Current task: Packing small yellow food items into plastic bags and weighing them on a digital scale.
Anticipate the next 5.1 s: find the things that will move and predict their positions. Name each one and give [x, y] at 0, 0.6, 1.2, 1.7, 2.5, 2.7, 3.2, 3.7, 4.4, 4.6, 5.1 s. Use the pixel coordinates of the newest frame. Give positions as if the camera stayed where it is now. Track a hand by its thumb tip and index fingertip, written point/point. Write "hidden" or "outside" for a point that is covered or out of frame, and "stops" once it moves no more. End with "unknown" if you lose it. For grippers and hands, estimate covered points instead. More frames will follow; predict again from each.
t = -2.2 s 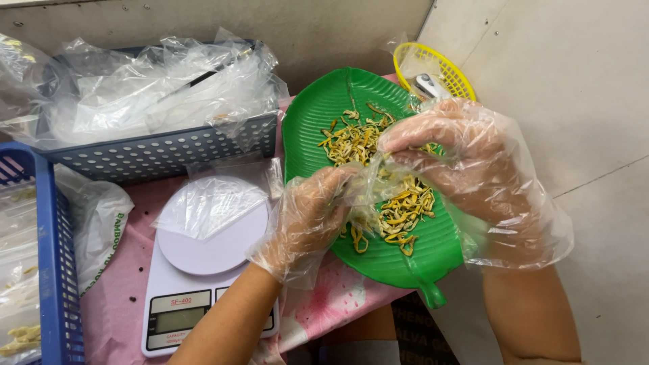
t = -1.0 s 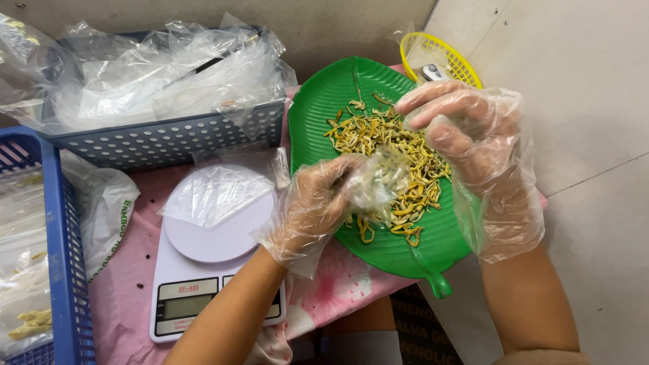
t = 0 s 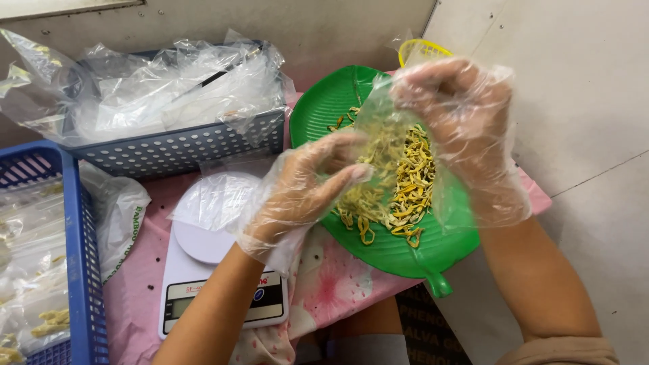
clear plastic bag with yellow food pieces: [373, 152] [359, 110] [350, 169] [358, 177] [362, 180] [360, 163] [363, 184] [348, 214] [366, 171] [374, 150] [362, 167]
left hand: [365, 170]/[367, 139] [350, 120]/[364, 126] [325, 127]/[322, 142] [367, 185]/[371, 182] [354, 197]/[343, 202] [358, 205]/[352, 207] [353, 198]/[338, 184] [366, 191]/[365, 160] [355, 211]/[354, 218] [350, 223]/[344, 234] [367, 209]/[365, 176]
right hand: [397, 89]/[409, 83] [344, 176]/[341, 183] [367, 204]/[344, 211] [373, 157]/[349, 153] [395, 138]/[362, 140] [441, 120]/[379, 121] [379, 173]/[365, 166] [363, 214]/[335, 234] [422, 142]/[397, 144] [427, 108]/[404, 115] [386, 141]/[346, 138]

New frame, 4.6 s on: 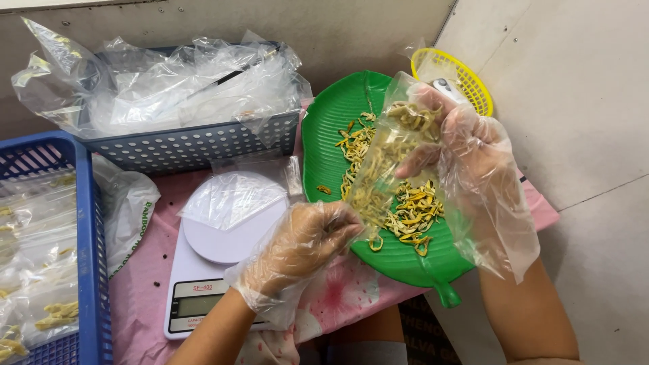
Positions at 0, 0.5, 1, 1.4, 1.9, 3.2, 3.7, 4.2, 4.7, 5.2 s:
clear plastic bag with yellow food pieces: [391, 157] [379, 173] [381, 170] [388, 166] [367, 185] [378, 182] [376, 187] [378, 202] [372, 196] [376, 192]
left hand: [362, 228]/[356, 239] [381, 215]/[380, 182] [390, 226]/[375, 225] [378, 237]/[373, 242] [377, 178]/[379, 125] [364, 167]/[372, 168] [362, 176]/[361, 186] [376, 183]/[354, 195] [357, 152]/[362, 162] [382, 173]/[370, 155]
right hand: [450, 118]/[424, 124] [408, 149]/[365, 144] [429, 133]/[389, 115] [439, 129]/[397, 114] [388, 182]/[350, 175] [395, 151]/[368, 143] [458, 128]/[410, 127] [381, 165]/[384, 166] [407, 145]/[392, 164] [382, 167]/[379, 170]

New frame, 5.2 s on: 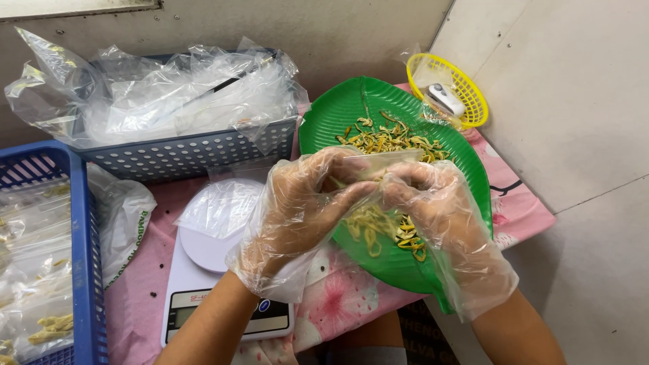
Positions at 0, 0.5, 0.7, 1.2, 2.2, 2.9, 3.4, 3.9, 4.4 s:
clear plastic bag with yellow food pieces: [373, 203] [373, 204] [372, 201] [368, 185] [353, 208] [353, 189] [354, 190] [356, 190] [364, 206]
left hand: [379, 184]/[366, 166] [369, 188]/[365, 163] [361, 185]/[364, 171] [354, 191]/[351, 163] [342, 172]/[360, 185] [341, 175]/[362, 175] [340, 179]/[361, 181] [334, 178]/[353, 188] [328, 184]/[313, 208]
right hand: [378, 177]/[375, 180] [375, 188]/[375, 181] [374, 179]/[365, 177] [373, 163]/[365, 152] [364, 226]/[352, 232] [361, 218]/[365, 221] [365, 205]/[370, 208] [379, 196]/[385, 209] [401, 209]/[414, 213]

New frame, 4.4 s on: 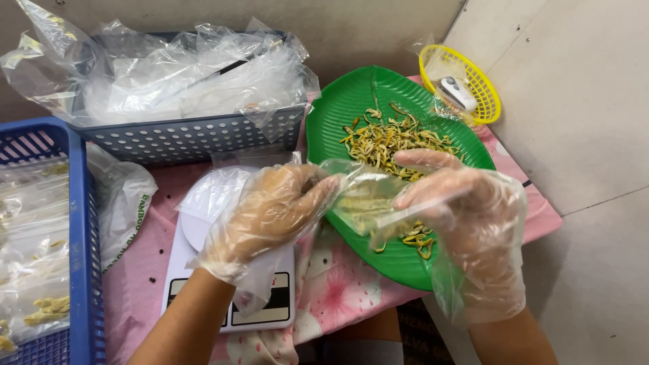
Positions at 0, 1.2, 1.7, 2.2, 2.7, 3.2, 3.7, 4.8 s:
clear plastic bag with yellow food pieces: [373, 201] [381, 217] [380, 209] [384, 205] [381, 206] [377, 209] [372, 205] [369, 194]
left hand: [335, 177]/[319, 200] [367, 190]/[365, 184] [361, 188]/[359, 180] [368, 211]/[359, 177] [345, 193]/[340, 194] [350, 197]/[340, 205] [357, 202]/[336, 211] [352, 197]/[347, 211]
right hand: [414, 206]/[428, 210] [377, 191]/[371, 185] [378, 191]/[370, 184] [379, 192]/[368, 179] [365, 197]/[357, 184] [356, 207]/[347, 193] [363, 198]/[359, 195] [365, 197]/[360, 184]

